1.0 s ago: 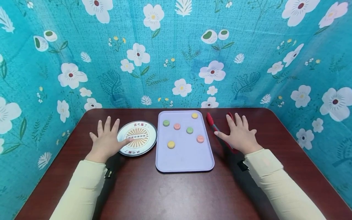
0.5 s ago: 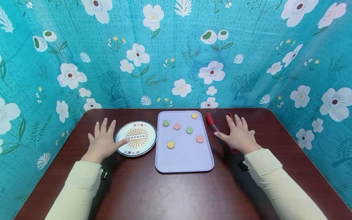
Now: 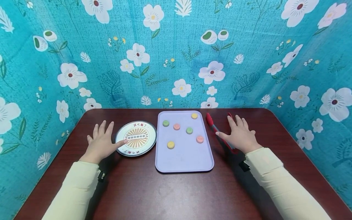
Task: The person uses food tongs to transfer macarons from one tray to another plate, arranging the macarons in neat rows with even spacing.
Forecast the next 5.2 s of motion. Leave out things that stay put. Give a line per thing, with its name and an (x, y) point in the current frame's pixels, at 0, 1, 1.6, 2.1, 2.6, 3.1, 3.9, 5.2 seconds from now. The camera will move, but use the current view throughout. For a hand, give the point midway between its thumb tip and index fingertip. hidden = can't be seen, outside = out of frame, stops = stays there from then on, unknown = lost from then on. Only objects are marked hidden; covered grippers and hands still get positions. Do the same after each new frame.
left hand: (121, 132) (119, 135) (122, 139) (124, 142) stops
right hand: (227, 125) (228, 126) (227, 126) (227, 127) (228, 129) (229, 130) (230, 132) (229, 134)

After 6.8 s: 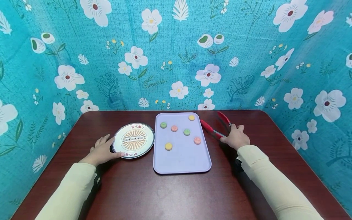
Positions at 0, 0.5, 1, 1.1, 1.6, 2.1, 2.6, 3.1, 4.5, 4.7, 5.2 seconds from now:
red and steel food tongs: (221, 130) (222, 129) (224, 127) (224, 127) (225, 126) (223, 125) (221, 126) (219, 128) (213, 130) (213, 130) (210, 132)
right hand: (230, 134) (231, 134) (233, 132) (233, 132) (234, 132) (232, 131) (230, 131) (228, 132) (223, 136) (223, 136) (220, 137)

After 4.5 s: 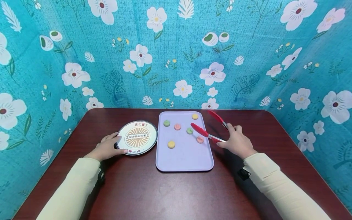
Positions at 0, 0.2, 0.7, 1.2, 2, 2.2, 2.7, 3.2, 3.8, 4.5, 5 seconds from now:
red and steel food tongs: (217, 130) (217, 129) (213, 131) (209, 133) (206, 136) (205, 137) (203, 138) (200, 140) (199, 142) (196, 145) (194, 147)
right hand: (226, 135) (226, 135) (223, 136) (220, 138) (217, 141) (216, 142) (214, 143) (211, 144) (210, 147) (207, 149) (204, 151)

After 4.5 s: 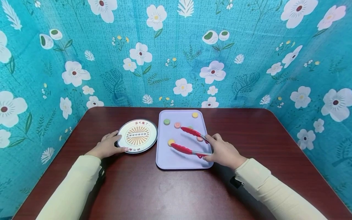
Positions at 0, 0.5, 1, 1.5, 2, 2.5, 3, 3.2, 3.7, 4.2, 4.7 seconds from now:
right hand: (207, 148) (204, 149) (204, 150) (203, 150) (202, 151) stops

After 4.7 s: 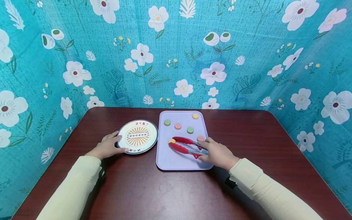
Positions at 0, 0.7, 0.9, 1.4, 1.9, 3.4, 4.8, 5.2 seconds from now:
red and steel food tongs: (191, 147) (191, 142) (190, 141) (188, 139) (185, 136) (177, 131) (169, 127) (167, 128)
yellow macaron: (172, 141) (171, 136) (171, 135) (168, 132) (165, 130) (158, 124) (150, 121) (148, 122)
right hand: (200, 151) (201, 147) (200, 147) (198, 144) (194, 141) (186, 136) (178, 131) (176, 132)

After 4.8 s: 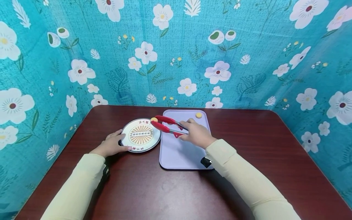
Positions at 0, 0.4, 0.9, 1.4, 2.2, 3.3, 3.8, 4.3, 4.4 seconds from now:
red and steel food tongs: (173, 126) (170, 127) (168, 127) (165, 125) (161, 127) (155, 128) stops
yellow macaron: (154, 120) (152, 121) (149, 120) (146, 119) (143, 121) (139, 122) stops
right hand: (182, 131) (179, 131) (176, 130) (173, 129) (169, 130) (164, 131) (163, 131) stops

